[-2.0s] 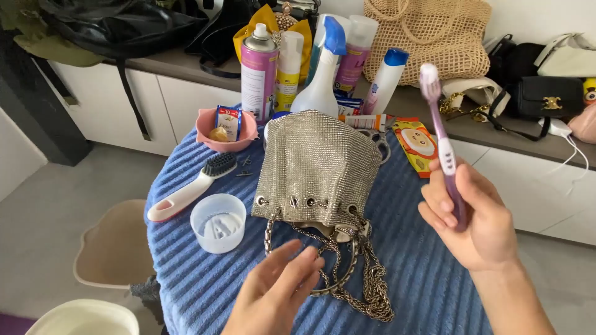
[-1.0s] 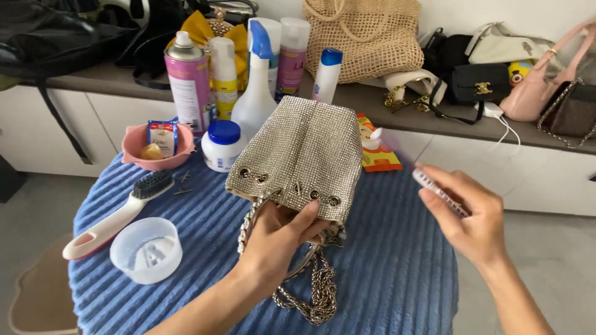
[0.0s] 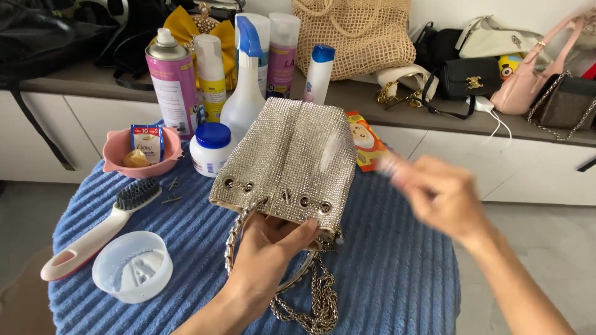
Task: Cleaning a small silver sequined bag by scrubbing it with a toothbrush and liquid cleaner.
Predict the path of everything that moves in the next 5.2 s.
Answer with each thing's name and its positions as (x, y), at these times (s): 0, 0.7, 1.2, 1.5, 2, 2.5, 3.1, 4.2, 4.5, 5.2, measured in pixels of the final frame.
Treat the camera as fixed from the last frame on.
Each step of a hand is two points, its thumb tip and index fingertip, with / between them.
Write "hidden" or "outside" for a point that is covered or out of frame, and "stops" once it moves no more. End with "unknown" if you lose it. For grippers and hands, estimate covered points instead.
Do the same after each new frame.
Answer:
silver sequined bag with chain strap: (289, 166) (294, 166) (289, 165) (291, 163) (295, 164) (312, 167) (311, 167) (320, 150) (309, 158) (301, 154)
purple and white toothbrush: (384, 164) (388, 208) (389, 178) (390, 155) (392, 145) (402, 164) (373, 146) (387, 144) (393, 154) (382, 170)
left hand: (316, 219)/(315, 215) (315, 226)/(296, 199) (314, 228)/(292, 208) (315, 229)/(284, 224) (316, 228)/(288, 221) (336, 232)/(310, 200) (352, 245)/(343, 229) (301, 142)/(285, 137) (280, 168)/(275, 163) (276, 172)/(271, 159)
right hand: (397, 182)/(386, 158) (413, 214)/(393, 212) (413, 199)/(388, 176) (408, 178)/(382, 161) (409, 178)/(397, 184) (416, 185)/(395, 160) (387, 165)/(373, 138) (399, 162)/(386, 145) (404, 184)/(395, 152) (387, 214)/(368, 197)

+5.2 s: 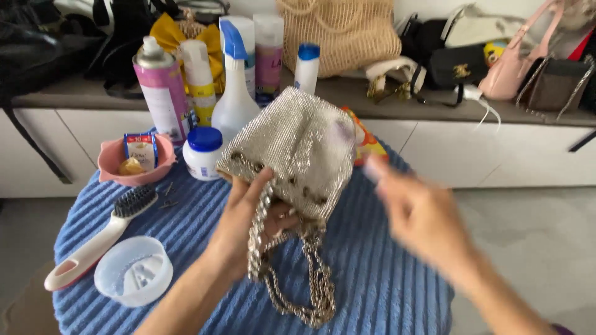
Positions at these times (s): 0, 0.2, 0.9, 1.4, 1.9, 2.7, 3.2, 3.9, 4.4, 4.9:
silver sequined bag with chain strap: (293, 154) (294, 154) (296, 156) (300, 156) (303, 164) (292, 159) stops
purple and white toothbrush: (372, 165) (370, 149) (326, 189) (301, 182) (307, 165) (377, 157) (361, 203) (349, 224) (352, 189) (365, 146)
left hand: (269, 172)/(265, 160) (273, 173)/(268, 162) (276, 175)/(274, 158) (283, 181)/(284, 177) (296, 190)/(304, 178) (274, 173)/(286, 169) (279, 187)/(289, 192) (271, 186)/(282, 186) (251, 166)/(292, 160) (259, 162)/(297, 165)
right hand: (380, 207)/(360, 191) (379, 188)/(361, 155) (369, 193)/(338, 177) (348, 179)/(304, 157) (357, 168)/(316, 168) (393, 180)/(377, 152) (384, 227)/(357, 197) (367, 254)/(341, 223) (358, 226)/(343, 196) (376, 180)/(357, 155)

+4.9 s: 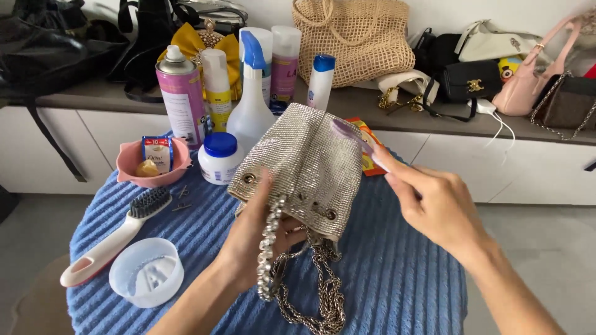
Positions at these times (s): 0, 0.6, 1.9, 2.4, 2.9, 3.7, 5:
silver sequined bag with chain strap: (302, 169) (296, 167) (295, 171) (295, 173) (303, 177) (302, 178) (305, 184)
purple and white toothbrush: (377, 158) (363, 202) (328, 185) (324, 172) (324, 134) (312, 129) (333, 151)
left hand: (272, 172)/(308, 175) (280, 187)/(280, 194) (288, 192)/(294, 192) (293, 192)/(299, 199) (304, 196)/(314, 207) (312, 205)/(318, 215) (320, 219)/(320, 210)
right hand: (388, 193)/(369, 168) (395, 210)/(373, 204) (366, 191)/(320, 172) (351, 180)/(315, 156) (352, 161)/(314, 137) (340, 155)/(308, 136) (374, 163)/(328, 158)

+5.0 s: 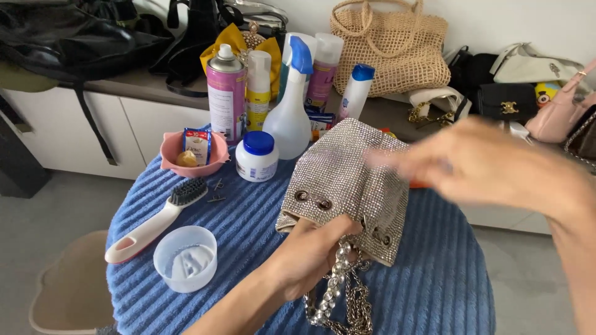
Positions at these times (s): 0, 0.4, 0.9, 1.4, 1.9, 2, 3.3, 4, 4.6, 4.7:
silver sequined bag with chain strap: (347, 189) (349, 188) (343, 181) (334, 176) (332, 179) (332, 179) (341, 179) (337, 180) stops
purple and white toothbrush: (377, 160) (371, 190) (411, 150) (426, 212) (432, 214) (403, 238) (436, 232) (442, 225) (392, 230) (421, 197)
left hand: (360, 225)/(360, 217) (357, 225)/(354, 219) (341, 213)/(336, 222) (324, 209)/(321, 220) (318, 208)/(317, 223) (318, 209)/(319, 221) (311, 177)/(336, 183) (319, 229)/(308, 236) (314, 223)/(299, 229) (317, 220)/(328, 204)
right hand: (419, 176)/(371, 166) (412, 206)/(365, 186) (432, 175)/(398, 148) (439, 243)/(426, 215) (444, 241)/(425, 222) (435, 246)/(413, 232) (446, 242)/(429, 227) (447, 245)/(438, 225) (423, 240)/(406, 214) (434, 221)/(422, 195)

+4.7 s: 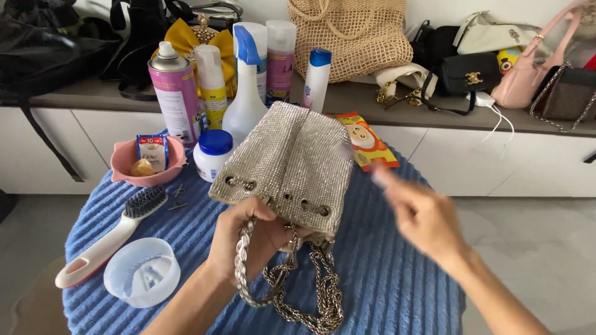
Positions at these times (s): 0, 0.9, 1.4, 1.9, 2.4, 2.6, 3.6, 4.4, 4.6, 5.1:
purple and white toothbrush: (380, 178) (396, 196) (399, 188) (400, 166) (403, 149) (384, 182) (373, 226) (345, 203) (376, 148) (378, 117)
left hand: (272, 215)/(286, 197) (271, 217)/(270, 218) (270, 218)/(260, 225) (273, 229)/(271, 216) (265, 218)/(269, 212) (264, 221)/(258, 220) (270, 229)/(253, 223) (250, 215)/(254, 209) (257, 215)/(266, 200) (263, 212)/(277, 200)
right hand: (396, 200)/(380, 176) (418, 206)/(392, 192) (423, 197)/(389, 190) (424, 186)/(392, 175) (430, 173)/(399, 157) (413, 189)/(385, 184) (414, 209)/(381, 206) (382, 197)/(359, 185) (386, 180)/(359, 159) (398, 164)/(367, 137)

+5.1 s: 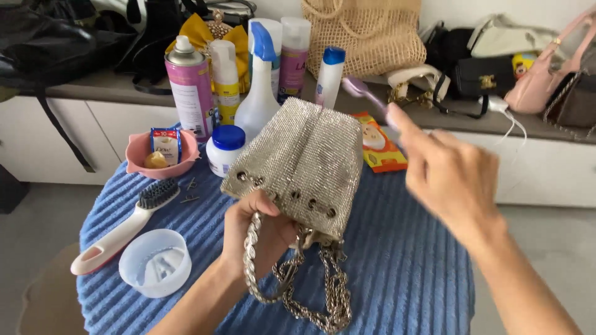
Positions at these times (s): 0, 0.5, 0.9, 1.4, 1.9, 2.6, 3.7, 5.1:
purple and white toothbrush: (394, 119) (378, 123) (343, 203) (332, 234) (409, 264) (352, 219) (377, 219) (415, 155)
left hand: (277, 210)/(291, 198) (279, 209)/(291, 192) (270, 205)/(292, 193) (239, 163)/(284, 163) (261, 169)/(300, 156) (291, 227)/(305, 201) (275, 231)/(255, 231) (273, 234)/(252, 222)
right hand: (412, 166)/(382, 138) (408, 159)/(366, 133) (381, 220)/(350, 199) (386, 275)/(339, 232) (434, 299)/(401, 254) (386, 257)/(366, 224) (416, 229)/(384, 210) (418, 195)/(411, 159)

